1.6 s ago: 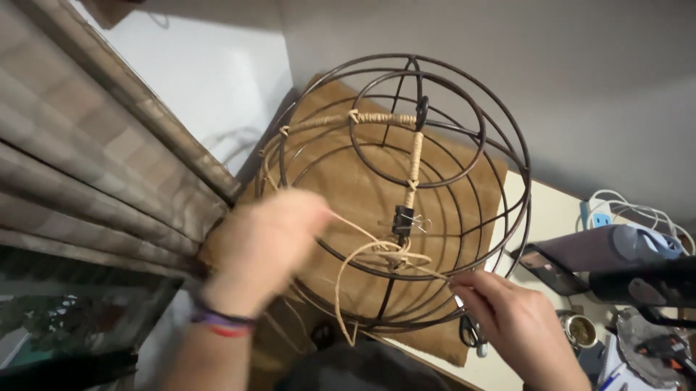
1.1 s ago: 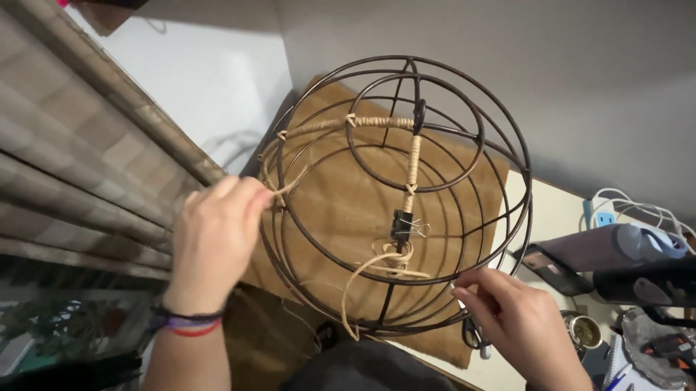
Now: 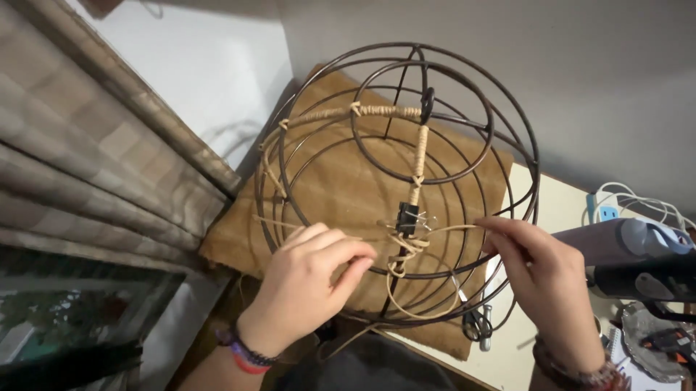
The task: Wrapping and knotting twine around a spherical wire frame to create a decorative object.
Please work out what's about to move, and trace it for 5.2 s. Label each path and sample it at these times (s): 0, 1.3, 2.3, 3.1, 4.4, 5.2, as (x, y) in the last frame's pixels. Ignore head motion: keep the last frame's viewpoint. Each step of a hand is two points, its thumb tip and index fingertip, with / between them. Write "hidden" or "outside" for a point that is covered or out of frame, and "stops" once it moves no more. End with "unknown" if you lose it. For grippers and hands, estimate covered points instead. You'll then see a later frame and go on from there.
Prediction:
long tan twine strand: (405, 245) (429, 254) (421, 252) (423, 264) (417, 276) (411, 257)
left hand: (369, 261)/(371, 257) (465, 316)/(453, 315) (433, 313)/(418, 316) (415, 351)/(404, 352) (376, 337)/(350, 339) (410, 301)/(381, 268)
right hand: (497, 236)/(481, 223) (457, 316)/(463, 272) (474, 311)/(502, 265) (481, 349)/(495, 325) (456, 347)/(456, 338) (465, 277)/(473, 259)

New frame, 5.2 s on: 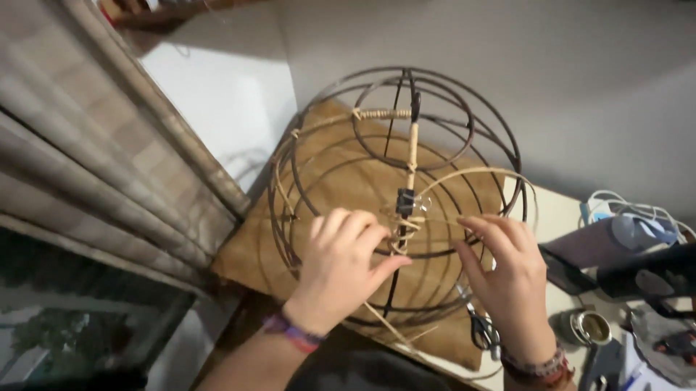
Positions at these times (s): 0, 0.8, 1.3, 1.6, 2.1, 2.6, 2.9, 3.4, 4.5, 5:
long tan twine strand: (409, 226) (408, 224) (409, 222) (409, 220) (407, 221) (407, 217) (411, 210) (412, 234) (417, 233) (408, 247)
left hand: (411, 264)/(383, 238) (367, 231)/(363, 237) (356, 218)/(357, 227) (371, 219)/(365, 216) (318, 201)/(310, 178) (377, 248)/(360, 242) (407, 306)/(412, 299) (408, 258)/(394, 262) (405, 276)/(397, 273) (340, 239)/(329, 252)
right hand: (457, 240)/(462, 222) (464, 228)/(467, 214) (472, 222)/(474, 206) (451, 226)/(449, 215) (444, 214)/(437, 214) (436, 218)/(439, 210) (428, 304)/(417, 286) (419, 281)/(417, 257) (438, 298)/(493, 220) (481, 269)/(485, 266)

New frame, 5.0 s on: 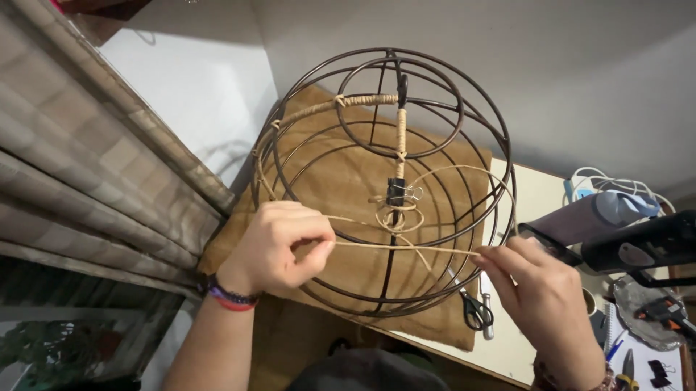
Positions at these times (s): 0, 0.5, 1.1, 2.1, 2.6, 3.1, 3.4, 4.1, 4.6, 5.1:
long tan twine strand: (402, 243) (403, 238) (401, 237) (397, 220) (399, 220) (399, 221) (397, 222) (407, 225) (397, 220) (399, 213)
left hand: (330, 241)/(320, 255) (320, 241)/(309, 258) (276, 213)/(267, 238) (269, 171)/(261, 165) (325, 200)/(329, 194) (371, 217)/(369, 206) (359, 223)/(356, 228) (412, 299)/(413, 291) (299, 201)/(291, 194) (249, 193)/(233, 185)
right hand: (477, 260)/(481, 256) (477, 268)/(476, 264) (483, 269)/(481, 265) (448, 258)/(447, 252) (455, 219)/(456, 204) (448, 211)/(448, 210) (430, 209)/(430, 208) (418, 293)/(429, 258) (445, 284)/(451, 282) (439, 276)/(452, 272)

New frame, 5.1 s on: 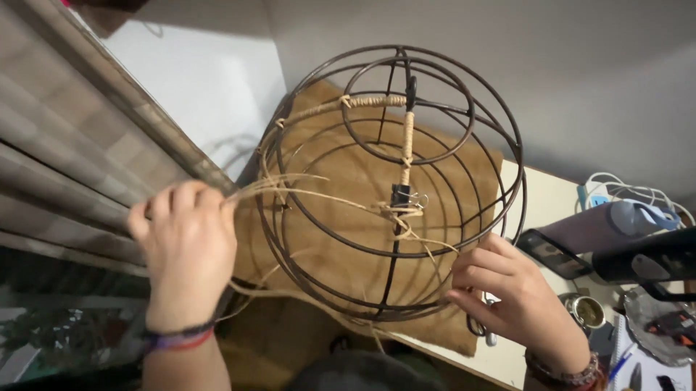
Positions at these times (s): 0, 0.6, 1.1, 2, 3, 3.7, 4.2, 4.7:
long tan twine strand: (402, 226) (404, 229) (399, 232) (399, 245) (404, 246) (403, 237) stops
left hand: (249, 199)/(232, 189) (294, 186)/(287, 163) (405, 261)/(390, 252) (358, 301)/(367, 290) (381, 267)/(387, 286) (312, 242)/(345, 254) (323, 242)/(352, 255) (322, 253)/(356, 258)
right hand: (441, 293)/(455, 289) (480, 254)/(479, 246) (435, 237)/(432, 230) (379, 326)/(369, 276) (387, 334)/(361, 314) (374, 368)/(377, 360) (368, 356)/(372, 350) (369, 358)/(372, 352)

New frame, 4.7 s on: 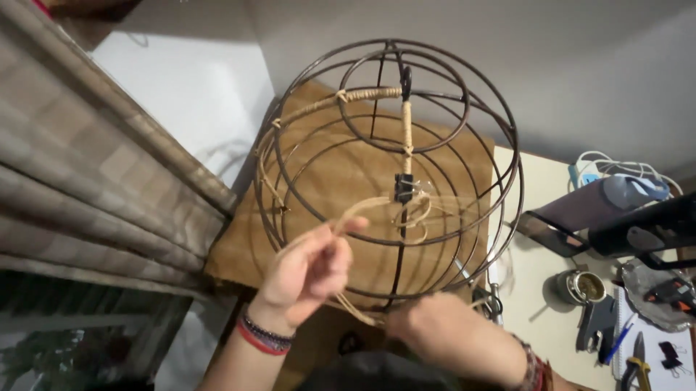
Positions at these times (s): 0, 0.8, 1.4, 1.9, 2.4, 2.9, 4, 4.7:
long tan twine strand: (409, 215) (416, 232) (412, 238) (410, 236) (413, 225) (423, 238) (424, 241) (414, 227)
left hand: (335, 238)/(368, 240) (376, 313)/(394, 297) (341, 263)/(374, 232) (271, 211)/(248, 178) (404, 231)/(389, 226) (419, 306)/(408, 298) (418, 231)/(385, 233) (402, 298)/(422, 288)
right hand: (388, 338)/(389, 332) (398, 303)/(388, 318) (399, 334)/(391, 338) (442, 298)/(457, 301) (471, 231)/(471, 227) (411, 304)/(404, 271) (500, 253)/(480, 259) (383, 300)/(385, 306)

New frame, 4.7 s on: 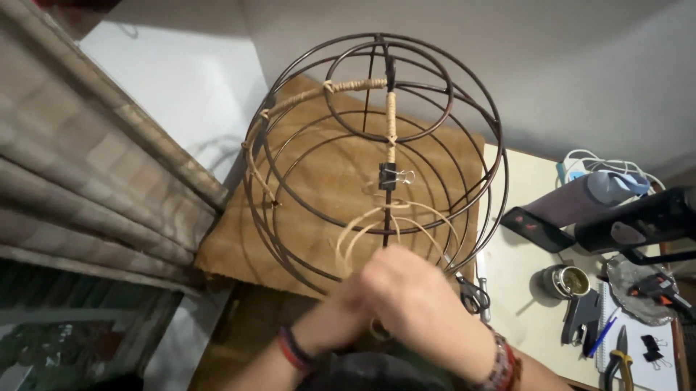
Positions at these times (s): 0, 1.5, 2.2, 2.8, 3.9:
long tan twine strand: (394, 219) (391, 235) (389, 232) (387, 225) (378, 209)
left hand: (383, 289)/(404, 280) (358, 297)/(377, 290) (341, 262)/(354, 282) (343, 248)/(365, 247) (310, 268)/(318, 299)
right hand: (362, 291)/(365, 297) (372, 297)/(364, 316) (382, 295)/(374, 289) (335, 288)/(342, 289) (388, 304)/(393, 288)

